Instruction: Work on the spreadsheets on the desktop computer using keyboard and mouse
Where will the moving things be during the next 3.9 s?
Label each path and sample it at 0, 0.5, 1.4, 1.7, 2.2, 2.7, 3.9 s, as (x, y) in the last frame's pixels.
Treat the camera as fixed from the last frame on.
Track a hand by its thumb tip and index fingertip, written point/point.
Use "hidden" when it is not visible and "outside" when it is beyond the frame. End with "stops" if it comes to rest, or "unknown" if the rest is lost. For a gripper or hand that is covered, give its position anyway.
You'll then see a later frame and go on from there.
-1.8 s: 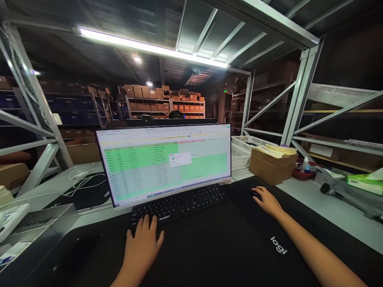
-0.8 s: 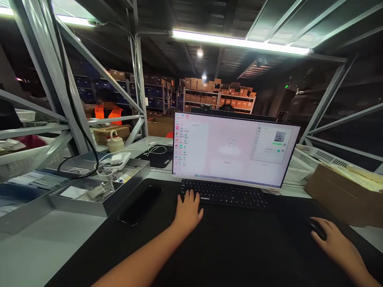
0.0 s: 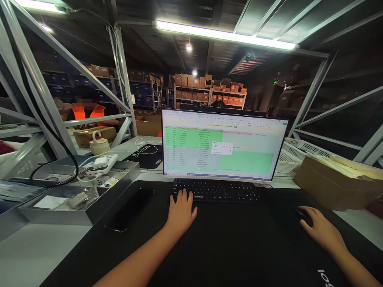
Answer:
right hand: (302, 218)/(300, 209) (301, 218)/(300, 208) (295, 214)/(293, 205) (296, 213)/(294, 205) (297, 217)/(293, 207) unknown

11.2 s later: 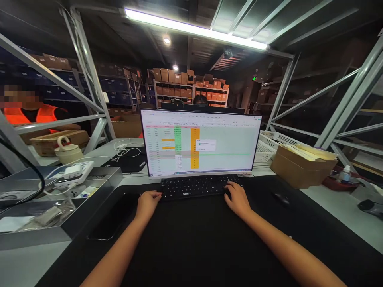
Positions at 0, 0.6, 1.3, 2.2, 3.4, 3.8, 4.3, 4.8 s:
left hand: (160, 196)/(163, 195) (159, 195)/(164, 194) (174, 202)/(174, 193) stops
right hand: (226, 196)/(224, 188) (233, 195)/(230, 187) (277, 199)/(276, 190) stops

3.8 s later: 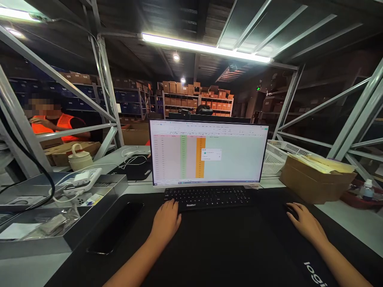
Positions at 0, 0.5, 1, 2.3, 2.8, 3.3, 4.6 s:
left hand: (177, 213)/(178, 204) (177, 213)/(178, 203) (177, 214)/(178, 205) (177, 213)/(178, 204) (161, 206)/(167, 202) stops

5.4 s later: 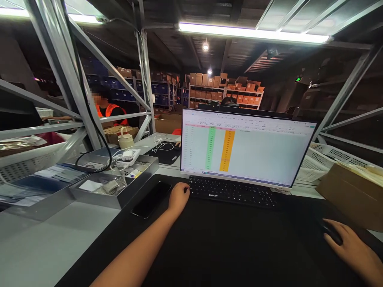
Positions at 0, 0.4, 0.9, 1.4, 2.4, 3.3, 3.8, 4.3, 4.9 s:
black computer mouse: (332, 232) (332, 231) (332, 231) (332, 229) (336, 228) (331, 223) (331, 229) stops

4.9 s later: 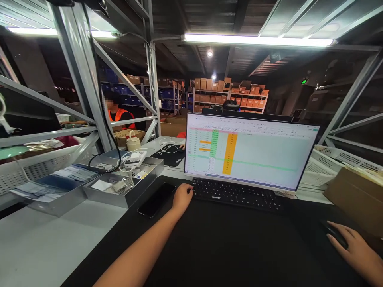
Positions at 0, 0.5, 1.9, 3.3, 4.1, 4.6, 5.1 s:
black computer mouse: (337, 235) (339, 234) (343, 237) (335, 230) (344, 230) stops
right hand: (328, 232)/(324, 221) (331, 232)/(332, 223) (261, 212)/(259, 202) (330, 229)/(327, 220) (339, 231)/(339, 222) (341, 234)/(336, 223) (340, 234)/(335, 223)

